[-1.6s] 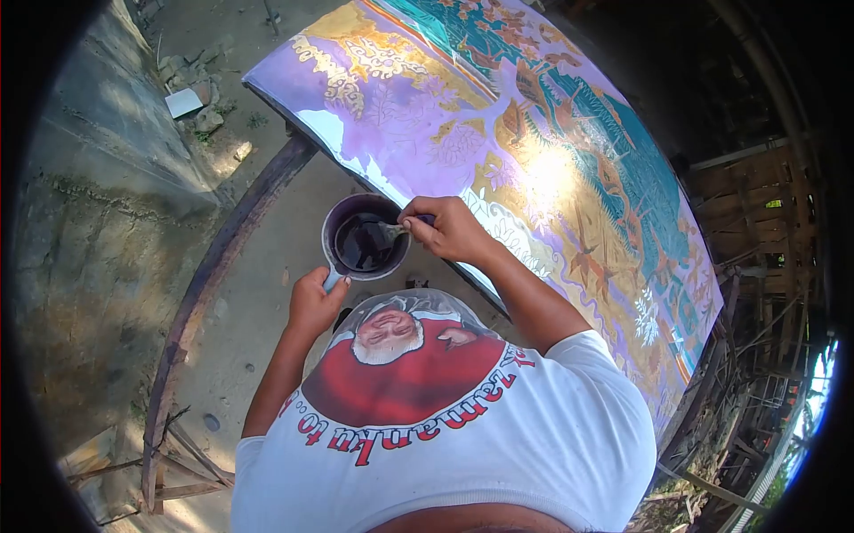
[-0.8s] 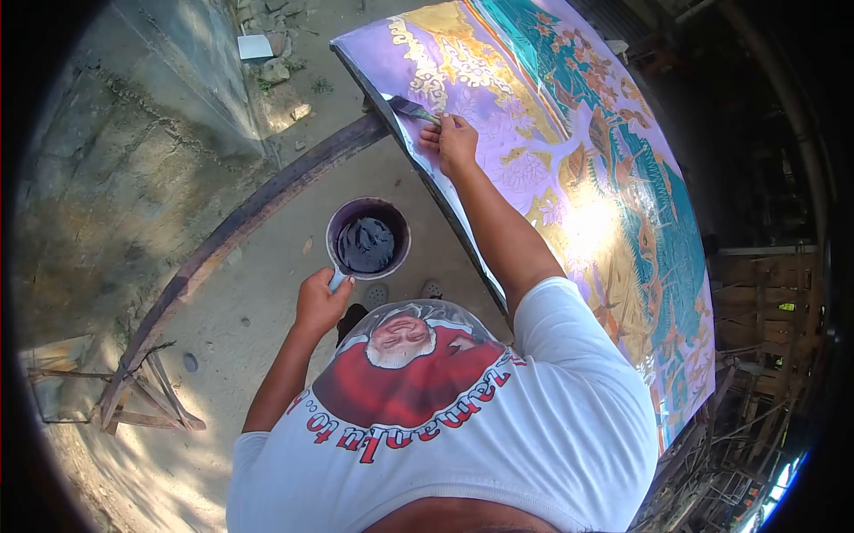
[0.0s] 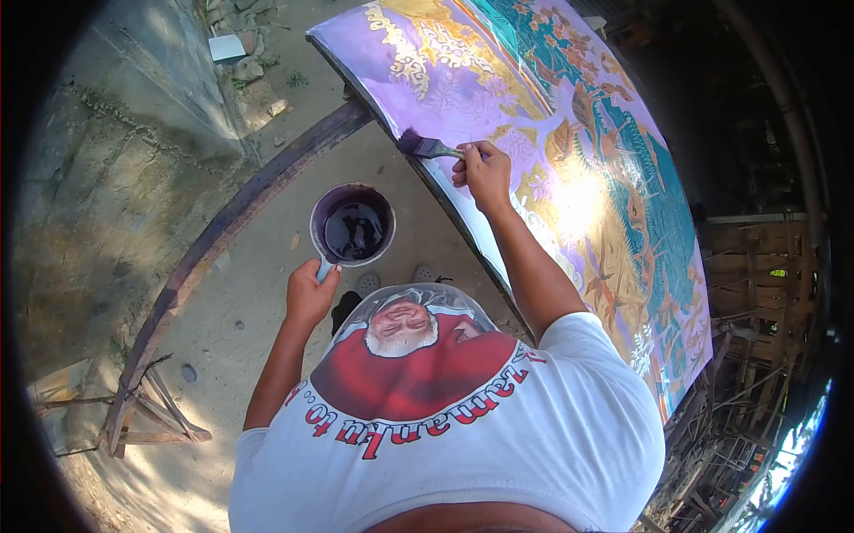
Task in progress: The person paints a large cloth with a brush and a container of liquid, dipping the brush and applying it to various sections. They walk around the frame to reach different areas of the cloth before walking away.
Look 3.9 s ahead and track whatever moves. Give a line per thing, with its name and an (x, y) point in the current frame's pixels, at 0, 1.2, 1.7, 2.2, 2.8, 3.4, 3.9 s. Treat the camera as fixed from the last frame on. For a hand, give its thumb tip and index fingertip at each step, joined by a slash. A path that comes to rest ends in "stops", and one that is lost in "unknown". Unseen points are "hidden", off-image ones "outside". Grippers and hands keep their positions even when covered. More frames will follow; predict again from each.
plastic dye container with handle: (352, 225) (413, 223) (400, 217) (402, 220) (422, 243) (428, 245) (429, 253)
paintbrush with purple-tipped handle: (440, 151) (419, 245) (552, 263) (543, 228) (553, 289) (508, 282) (546, 279)
left hand: (337, 265)/(324, 279) (379, 250)/(356, 253) (367, 240)/(342, 246) (368, 245)/(346, 251) (384, 262)/(362, 260) (390, 259)/(371, 260) (394, 275)/(375, 280)
right hand: (468, 144)/(459, 148) (433, 242)/(433, 235) (570, 275)/(563, 272) (559, 235)/(551, 233) (573, 292)/(569, 290) (529, 290)/(517, 284) (565, 289)/(557, 286)

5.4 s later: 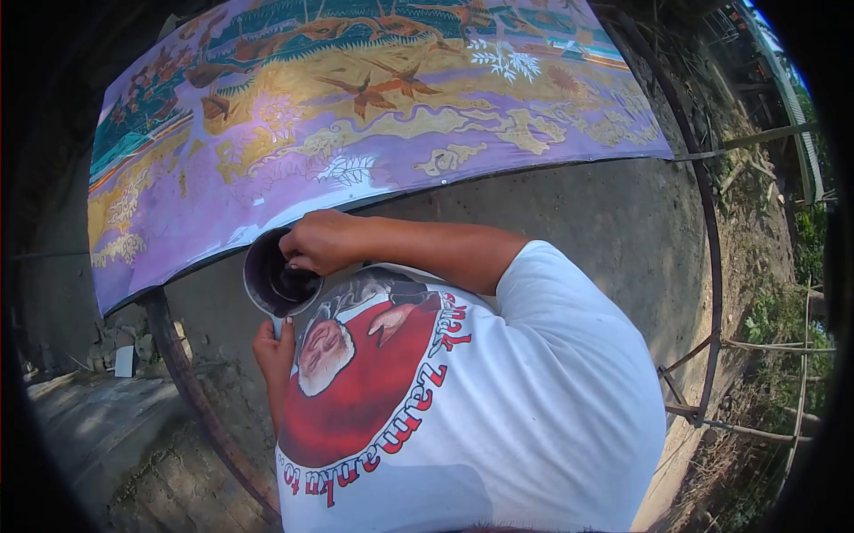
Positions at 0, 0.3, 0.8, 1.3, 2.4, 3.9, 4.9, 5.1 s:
plastic dye container with handle: (280, 274) (282, 276) (279, 287) (279, 297) (275, 302) (290, 290) (285, 290) (285, 298)
paintbrush with purple-tipped handle: (294, 270) (323, 223) (326, 189) (261, 210) (325, 169) (350, 162) (306, 184) (326, 134)
left hand: (288, 314)/(280, 336) (290, 319)/(288, 339) (291, 327)/(291, 348) (292, 336)/(294, 354) (287, 341)/(288, 356) (300, 330)/(303, 349) (297, 328)/(298, 349) (301, 335)/(305, 355)
right hand: (299, 258)/(299, 250) (335, 201)/(330, 209) (343, 167)/(340, 174) (275, 173)/(276, 182) (315, 143)/(325, 148) (368, 135)/(366, 144) (320, 149)/(316, 158) (334, 120)/(330, 130)

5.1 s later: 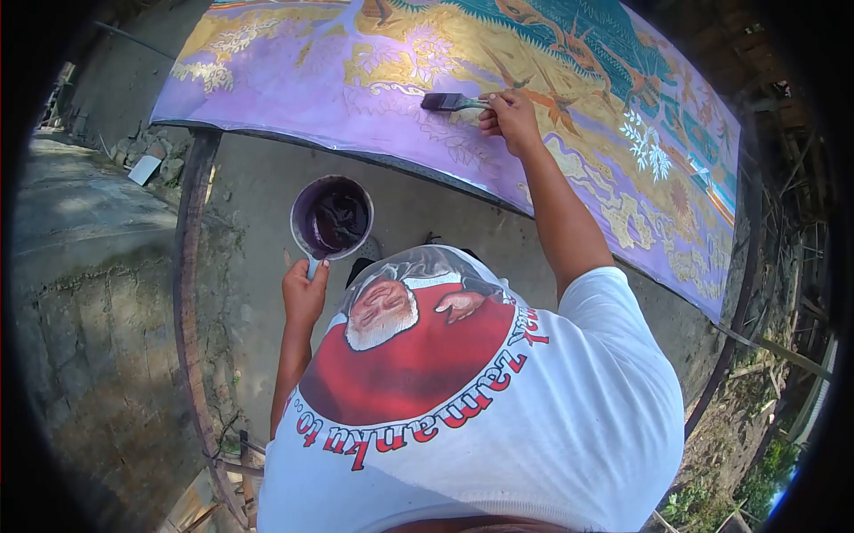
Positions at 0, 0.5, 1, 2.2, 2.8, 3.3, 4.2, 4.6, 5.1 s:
plastic dye container with handle: (332, 217) (300, 220) (294, 209) (322, 194) (328, 201) (356, 207) (373, 216) (384, 239) (462, 315)
paintbrush with purple-tipped handle: (466, 103) (462, 85) (351, 69) (549, 201) (611, 238) (546, 195) (400, 229) (406, 265) (478, 333)
left hand: (324, 259)/(316, 279) (296, 260)/(290, 278) (285, 247)/(277, 264) (301, 226)/(283, 239) (310, 236)/(294, 247) (337, 240)/(322, 254) (344, 242)/(329, 243) (352, 259)/(331, 257) (429, 321)/(409, 317)
right hand: (481, 96)/(471, 101) (484, 75)/(478, 79) (371, 56)/(366, 63) (558, 177)/(558, 180) (637, 242)/(628, 240) (578, 202)/(567, 201) (417, 222)/(412, 222) (432, 269)/(437, 253) (500, 425)/(497, 422)

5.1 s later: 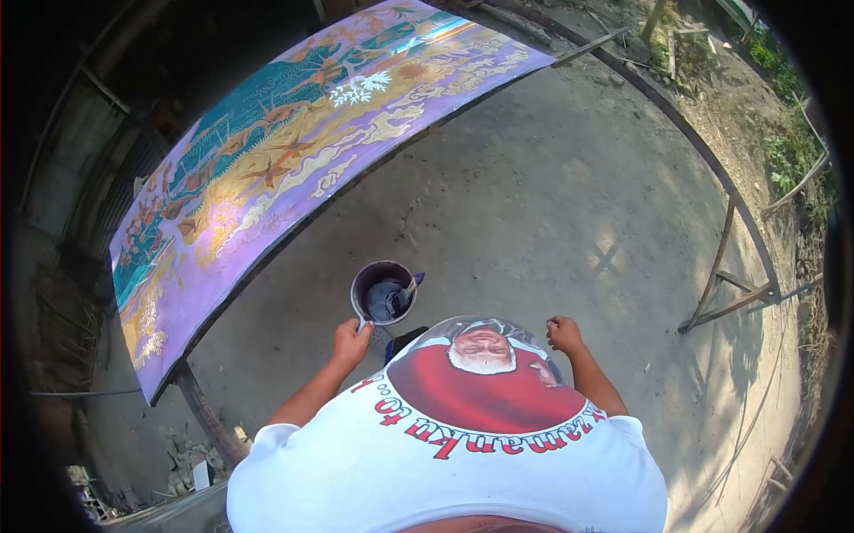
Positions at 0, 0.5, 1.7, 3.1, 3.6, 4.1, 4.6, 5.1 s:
plastic dye container with handle: (384, 292) (553, 255) (727, 308) (797, 318) (794, 269) (783, 237) (778, 211) (762, 177)
paintbrush with purple-tipped handle: (410, 288) (577, 264) (728, 323) (799, 326) (797, 272) (786, 234) (778, 203) (760, 168)
left hand: (369, 320)/(360, 334) (530, 271)/(511, 276) (719, 303)/(716, 300) (793, 320)/(790, 320) (792, 277)/(789, 279) (784, 247)/(781, 251) (781, 222)/(780, 228) (766, 188)/(765, 195)
right hand: (548, 320)/(546, 322) (601, 414)/(597, 413) (646, 448)/(640, 447) (769, 397)/(766, 397) (782, 328)/(779, 328) (784, 295)/(782, 297) (773, 201)/(772, 201) (746, 174)/(743, 175)

